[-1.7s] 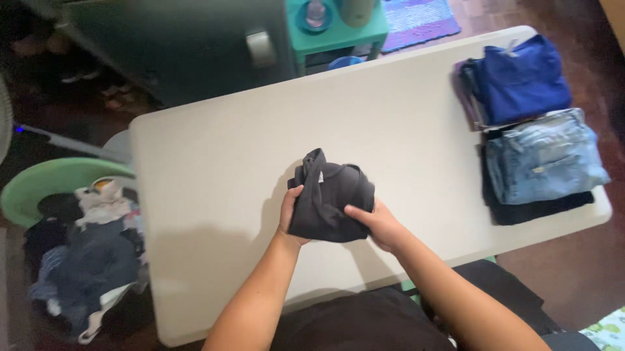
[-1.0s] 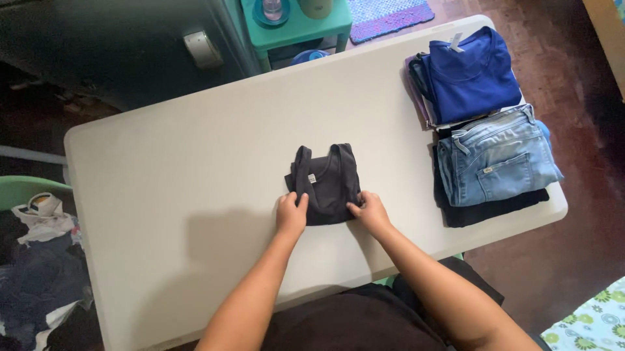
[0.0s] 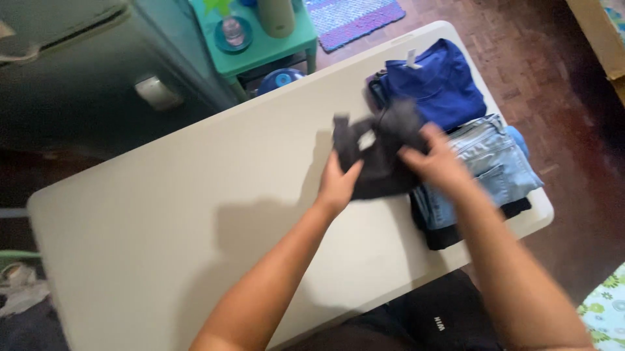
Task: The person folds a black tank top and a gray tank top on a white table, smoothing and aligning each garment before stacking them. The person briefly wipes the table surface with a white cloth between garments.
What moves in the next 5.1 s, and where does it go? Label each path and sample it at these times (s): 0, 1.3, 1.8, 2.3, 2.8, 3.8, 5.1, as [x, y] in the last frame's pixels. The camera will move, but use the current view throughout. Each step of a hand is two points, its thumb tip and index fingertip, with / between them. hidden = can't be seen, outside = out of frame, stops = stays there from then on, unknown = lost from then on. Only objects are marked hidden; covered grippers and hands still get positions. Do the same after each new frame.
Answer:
black tank top: [381, 156] [446, 89] stops
gray tank top: [27, 330] [27, 330] [27, 330] outside outside [242, 318] hidden
left hand: [360, 162]/[344, 144] [286, 212]/[280, 195] outside/[157, 345] outside outside [227, 300]/[216, 292] outside
right hand: [403, 152]/[416, 132] [356, 156]/[357, 125] [215, 342]/[191, 337] outside outside [256, 277]/[249, 264] outside

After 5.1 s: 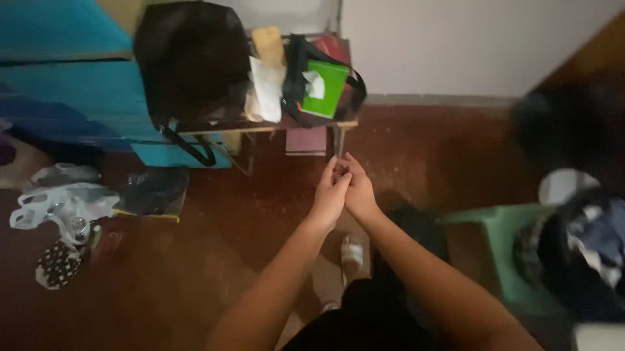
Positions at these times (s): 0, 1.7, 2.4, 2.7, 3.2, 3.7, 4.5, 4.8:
left hand: [348, 173]/[337, 157] outside [613, 238]/outside outside outside outside outside outside

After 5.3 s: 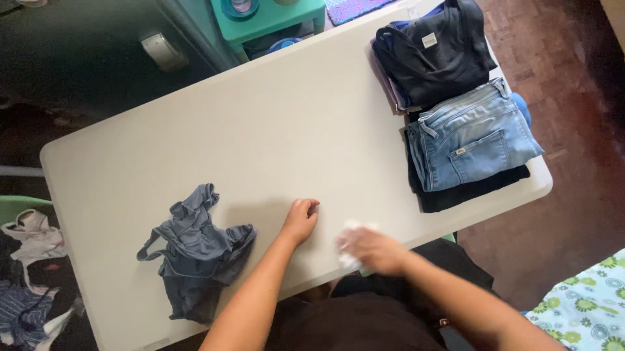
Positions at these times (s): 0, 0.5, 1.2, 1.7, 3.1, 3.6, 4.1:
gray tank top: [197, 253] [197, 253] [197, 253] [240, 248] [203, 211] [248, 225] [239, 225]
white wiping cloth: [355, 244] [346, 232] [391, 217] [397, 244] [397, 244] [422, 252] [307, 230]
left hand: [313, 214]/[316, 203] [315, 214]/[317, 201] [317, 229]/[316, 213] [208, 271]/[185, 249] outside [139, 253]/[143, 251] [235, 231]/[223, 204]
right hand: [356, 256]/[339, 243] [348, 247]/[333, 229] [368, 230]/[373, 204] [278, 269]/[271, 242] [285, 241]/[284, 208] [393, 255]/[416, 238] [316, 239]/[311, 236]

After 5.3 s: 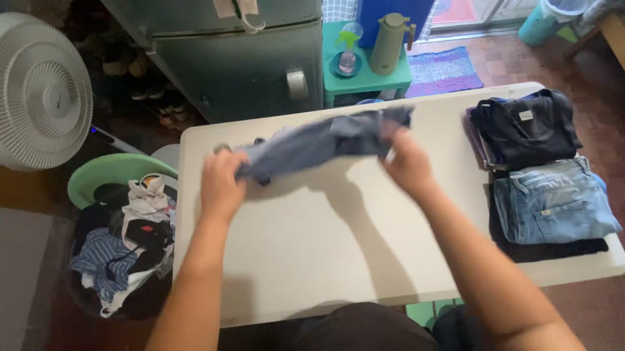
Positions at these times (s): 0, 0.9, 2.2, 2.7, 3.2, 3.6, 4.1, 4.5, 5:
gray tank top: [312, 144] [305, 204] [265, 230] [278, 190] [277, 145] stops
white wiping cloth: hidden [383, 221] hidden [225, 223] [286, 276] hidden hidden hidden hidden
black bag with gray top: outside outside outside outside outside outside outside outside [496, 346]
left hand: [240, 179]/[243, 162] [373, 221]/[368, 218] [133, 213]/[137, 204] [226, 231]/[221, 214] [275, 271]/[276, 246] [339, 318]/[344, 308] outside outside outside/[526, 345]
right hand: [383, 153]/[385, 133] [373, 228]/[376, 224] [253, 228]/[250, 228] [229, 218]/[224, 195] [305, 243]/[297, 247] [354, 302]/[340, 300] outside outside outside/[475, 350]

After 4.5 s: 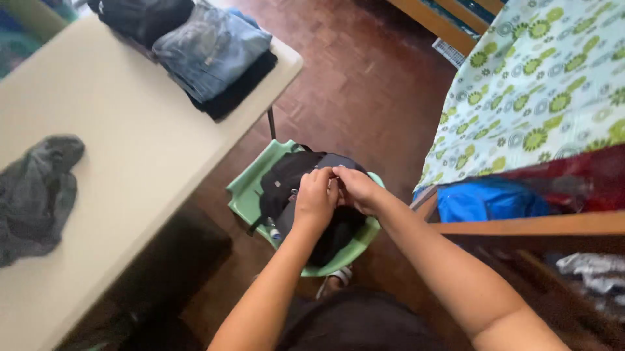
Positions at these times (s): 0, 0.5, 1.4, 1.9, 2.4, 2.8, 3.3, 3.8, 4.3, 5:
white wiping cloth: hidden hidden hidden hidden hidden hidden hidden [297, 108] [336, 3] hidden
green plastic chair: [298, 214] [310, 193] [291, 148] [289, 156] [300, 138] [295, 147] outside stops
black bag with gray top: [327, 210] [316, 182] [281, 142] [282, 161] [288, 155] [283, 157] [294, 157] outside stops
left hand: [336, 184]/[333, 175] [335, 190]/[341, 159] [285, 135]/[286, 117] [270, 144]/[270, 140] [305, 147]/[280, 132] [288, 144]/[274, 139] [277, 147]/[272, 143] [266, 105]/[285, 96] [308, 6]/[322, 3] outside
right hand: [337, 171]/[326, 182] [367, 185]/[356, 193] [323, 115]/[308, 97] [303, 136]/[279, 130] [313, 119]/[292, 127] [307, 129]/[285, 125] [296, 131]/[283, 123] [301, 101]/[285, 90] outside outside

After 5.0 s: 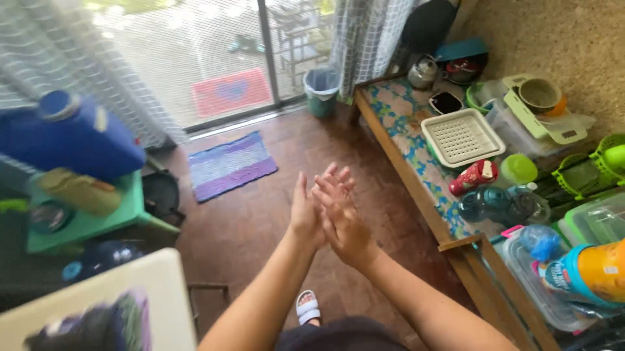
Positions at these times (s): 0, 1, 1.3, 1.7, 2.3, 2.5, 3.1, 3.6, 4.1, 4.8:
white wiping cloth: hidden [340, 121] [347, 110] hidden hidden hidden hidden hidden hidden hidden
left hand: [304, 177]/[332, 165] [325, 111]/[327, 112] [330, 109]/[334, 110] [320, 124]/[323, 124] [236, 150]/[231, 141] [173, 289]/[154, 280] outside outside unknown
right hand: [325, 212]/[315, 190] [341, 112]/[337, 109] [352, 102]/[347, 103] [339, 116]/[330, 121] [248, 124]/[235, 134] [156, 242]/[153, 265] outside outside outside outside

